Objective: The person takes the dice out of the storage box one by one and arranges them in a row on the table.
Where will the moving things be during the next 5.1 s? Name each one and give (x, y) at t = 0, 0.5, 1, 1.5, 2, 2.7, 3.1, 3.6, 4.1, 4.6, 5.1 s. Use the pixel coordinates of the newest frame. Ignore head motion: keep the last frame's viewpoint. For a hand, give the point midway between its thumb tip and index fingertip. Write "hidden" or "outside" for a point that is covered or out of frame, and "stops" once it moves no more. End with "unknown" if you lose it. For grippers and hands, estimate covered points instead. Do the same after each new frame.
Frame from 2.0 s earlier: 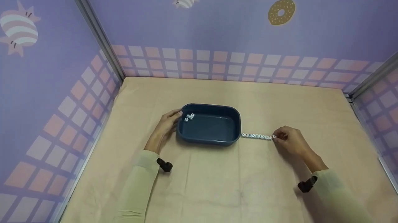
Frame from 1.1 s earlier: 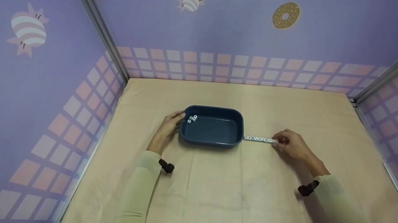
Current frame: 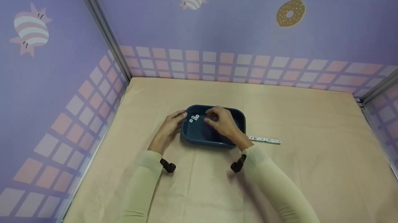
small white die: (196, 118) (196, 119) (196, 120) (198, 123) (204, 125) (266, 125) (287, 140) (283, 142) stops
right hand: (204, 114) (194, 114) (194, 118) (196, 121) (202, 123) (262, 123) (283, 138) (279, 140) (278, 140) (274, 130) (231, 114)

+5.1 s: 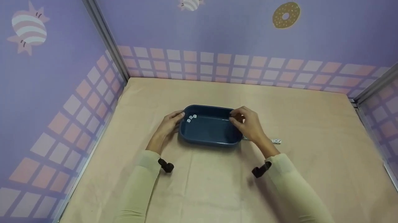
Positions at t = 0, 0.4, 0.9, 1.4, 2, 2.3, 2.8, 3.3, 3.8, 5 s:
small white die: (195, 116) (195, 116) (195, 116) (195, 119) (198, 123) (202, 122) (253, 127) (286, 142) (283, 141) hidden
right hand: (228, 114) (201, 111) (193, 112) (191, 118) (195, 120) (199, 120) (249, 126) (283, 140) (280, 140) (258, 127)

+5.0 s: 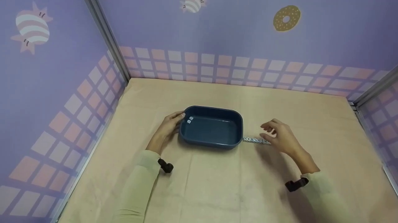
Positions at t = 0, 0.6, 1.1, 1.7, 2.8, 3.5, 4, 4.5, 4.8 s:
small white die: (191, 118) (191, 118) (191, 118) (191, 120) (218, 124) (281, 137) (287, 144) stops
right hand: (258, 129) (206, 119) (192, 114) (187, 119) (214, 123) (276, 135) (284, 143) (281, 142) (280, 142)

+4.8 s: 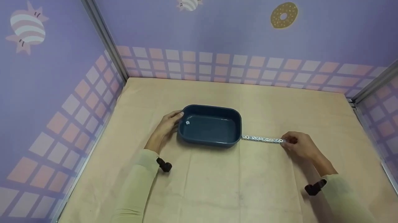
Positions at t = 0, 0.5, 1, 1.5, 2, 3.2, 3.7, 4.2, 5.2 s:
small white die: (188, 123) (188, 123) (188, 123) (188, 123) (188, 123) (189, 126) (189, 123) (215, 123) (291, 140)
right hand: (279, 140) (279, 135) (236, 122) (198, 112) (186, 114) (186, 123) (186, 121) (212, 121) (289, 138)

